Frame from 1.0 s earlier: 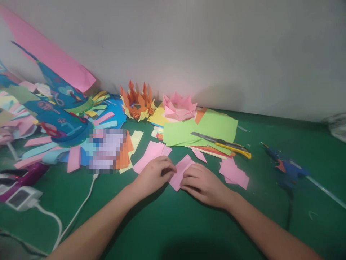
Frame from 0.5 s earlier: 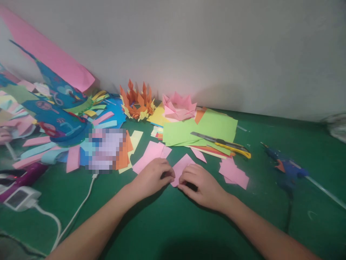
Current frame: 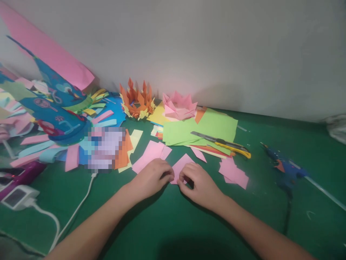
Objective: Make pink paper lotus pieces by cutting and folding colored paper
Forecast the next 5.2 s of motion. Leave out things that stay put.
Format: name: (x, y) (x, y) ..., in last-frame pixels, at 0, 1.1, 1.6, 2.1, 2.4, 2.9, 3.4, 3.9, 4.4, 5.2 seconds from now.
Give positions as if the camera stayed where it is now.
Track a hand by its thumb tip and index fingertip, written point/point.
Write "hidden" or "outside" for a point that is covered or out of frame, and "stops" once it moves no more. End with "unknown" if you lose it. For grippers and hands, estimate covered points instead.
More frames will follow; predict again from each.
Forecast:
pink paper square with folds: (180, 168) (179, 167) (180, 167) (180, 168) (180, 168) (180, 169) (181, 170) (184, 176) (187, 181) (188, 186)
left hand: (172, 175)/(172, 181) (170, 176)/(173, 179) (175, 179)/(173, 179) (174, 179)/(173, 179) (172, 179)/(173, 179) (172, 179)/(173, 180) (175, 180)/(179, 185) (173, 179)/(177, 183) (167, 174)/(177, 180) (169, 180)/(178, 177)
right hand: (181, 180)/(184, 184) (179, 176)/(185, 183) (180, 178)/(185, 183) (180, 177)/(186, 183) (181, 177)/(185, 182) (179, 177)/(186, 182) (186, 175)/(180, 174) (184, 169)/(180, 169) (184, 167)/(180, 164) (182, 165)/(181, 168)

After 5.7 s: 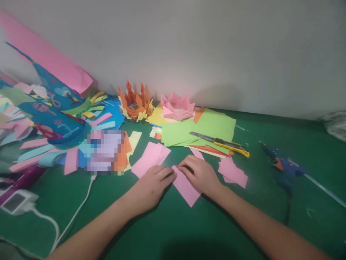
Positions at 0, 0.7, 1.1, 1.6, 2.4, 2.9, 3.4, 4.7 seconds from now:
right hand: (180, 165)/(180, 170) (180, 170)/(177, 173) (181, 173)/(177, 173) (184, 175)/(177, 175) (184, 176)/(173, 174) (185, 175)/(174, 174) (185, 175)/(174, 175) (183, 174)/(177, 174)

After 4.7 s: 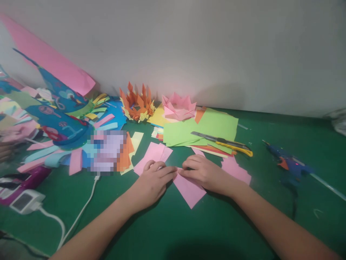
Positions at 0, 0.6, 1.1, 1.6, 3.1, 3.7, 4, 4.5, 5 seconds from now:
right hand: (185, 174)/(179, 174) (184, 175)/(181, 176) (192, 171)/(187, 174) (184, 176)/(177, 175) (184, 172)/(183, 171) (184, 171)/(180, 167) (184, 170)/(181, 172) (182, 172)/(179, 174) (181, 175)/(181, 177)

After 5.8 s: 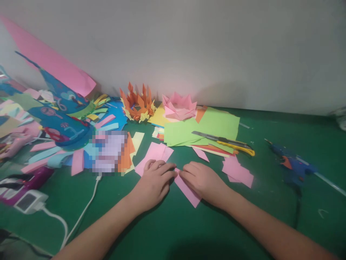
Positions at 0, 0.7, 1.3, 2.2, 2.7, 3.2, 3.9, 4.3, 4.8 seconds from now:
pink paper square with folds: (189, 188) (189, 188) (189, 189) (190, 189) (191, 186) (190, 180) (183, 169) stops
right hand: (183, 175)/(183, 177) (183, 175)/(181, 175) (184, 176)/(182, 177) (181, 177)/(183, 178) (189, 173)/(195, 179) (194, 166)/(197, 172) (181, 185)/(176, 172) (183, 177)/(175, 173) (184, 179)/(180, 180)

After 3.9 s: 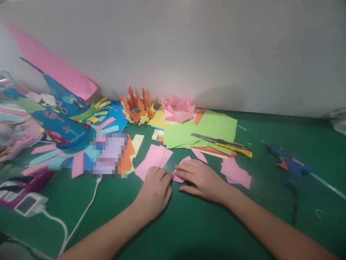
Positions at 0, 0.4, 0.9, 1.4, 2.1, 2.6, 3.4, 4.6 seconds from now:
left hand: (167, 182)/(175, 179) (165, 180)/(173, 183) (167, 177)/(176, 181) (174, 177)/(176, 178) (175, 178)/(177, 177) (175, 178)/(175, 177) (171, 181)/(174, 186) (169, 179)/(175, 185)
right hand: (180, 186)/(175, 174) (182, 178)/(174, 175) (183, 180)/(179, 182) (181, 176)/(181, 180) (184, 175)/(182, 177) (184, 175)/(182, 178) (184, 174)/(183, 177) (185, 171)/(181, 168)

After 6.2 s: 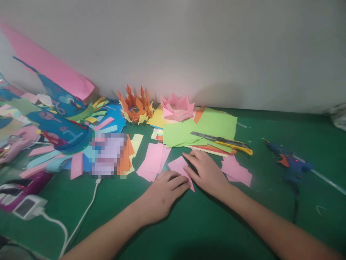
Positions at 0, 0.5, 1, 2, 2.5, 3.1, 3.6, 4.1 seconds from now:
left hand: (177, 193)/(194, 185) (177, 191)/(193, 187) (174, 188)/(191, 185) stops
right hand: (186, 165)/(182, 157) (185, 163)/(181, 159) (184, 161)/(182, 164) (185, 165)/(181, 167) (185, 166)/(181, 167) (187, 168)/(181, 168) (186, 168)/(181, 168) (183, 170)/(176, 163)

